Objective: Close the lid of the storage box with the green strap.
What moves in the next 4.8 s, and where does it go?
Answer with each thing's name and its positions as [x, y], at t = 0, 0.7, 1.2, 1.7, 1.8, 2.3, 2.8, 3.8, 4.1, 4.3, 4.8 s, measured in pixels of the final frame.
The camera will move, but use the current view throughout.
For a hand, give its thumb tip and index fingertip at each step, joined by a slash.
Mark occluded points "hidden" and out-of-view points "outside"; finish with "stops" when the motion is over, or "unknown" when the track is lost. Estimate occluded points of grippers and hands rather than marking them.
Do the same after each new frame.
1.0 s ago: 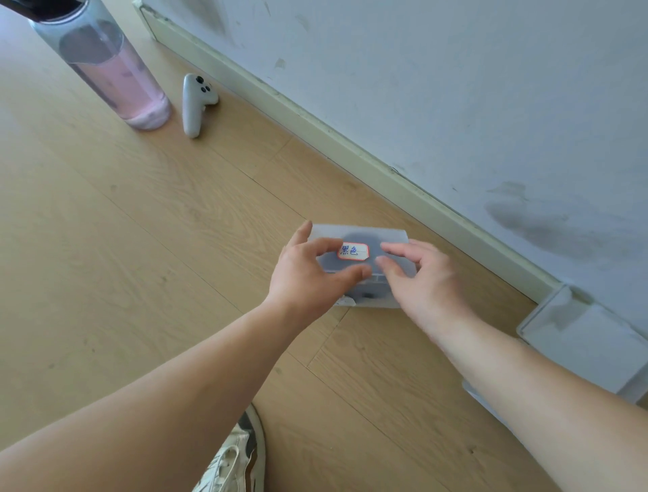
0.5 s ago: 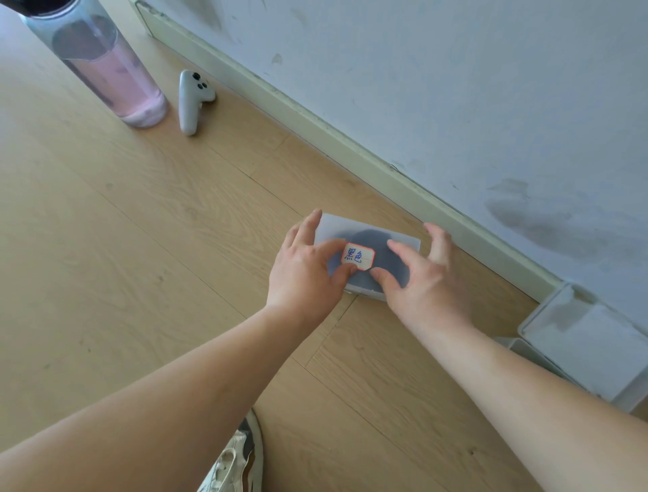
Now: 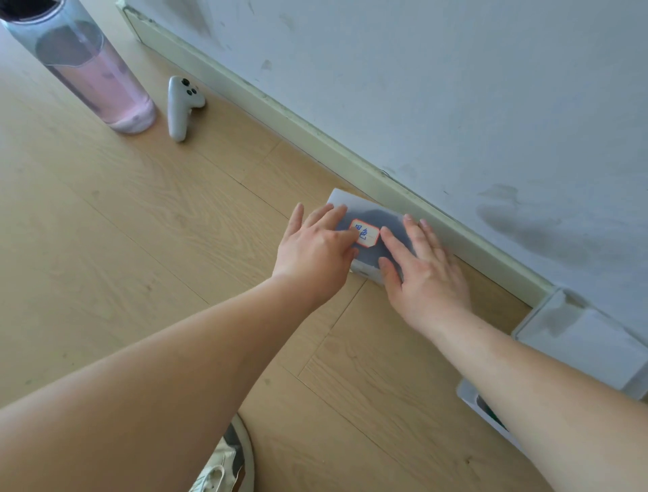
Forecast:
translucent storage box with black strap: [371, 237] [370, 227] [370, 227] [370, 227] [370, 227] [370, 227] [370, 227] [370, 227] [370, 227] [370, 227] [379, 218]
white storage box with green strap: [555, 373] [555, 373] [581, 405] [524, 365] [523, 370] [518, 364] [497, 379] [489, 299] [477, 284] [485, 286] [478, 282]
left hand: [354, 245]/[356, 238] [520, 293]/[516, 271] [577, 346]/[546, 296] [524, 251]/[502, 249] [525, 267]/[517, 293] [510, 283]/[481, 255] [472, 369]/[472, 357] [450, 327]/[459, 287] [424, 322]/[451, 273] [420, 296]/[438, 274] [398, 259]/[411, 233]
right hand: [386, 258]/[386, 227] [540, 313]/[531, 289] [614, 376]/[613, 370] [555, 338]/[611, 307] [544, 335]/[570, 306] [545, 350]/[592, 302] [500, 397]/[515, 387] [480, 354]/[490, 307] [464, 340]/[481, 292] [467, 327]/[473, 288] [429, 303]/[425, 268]

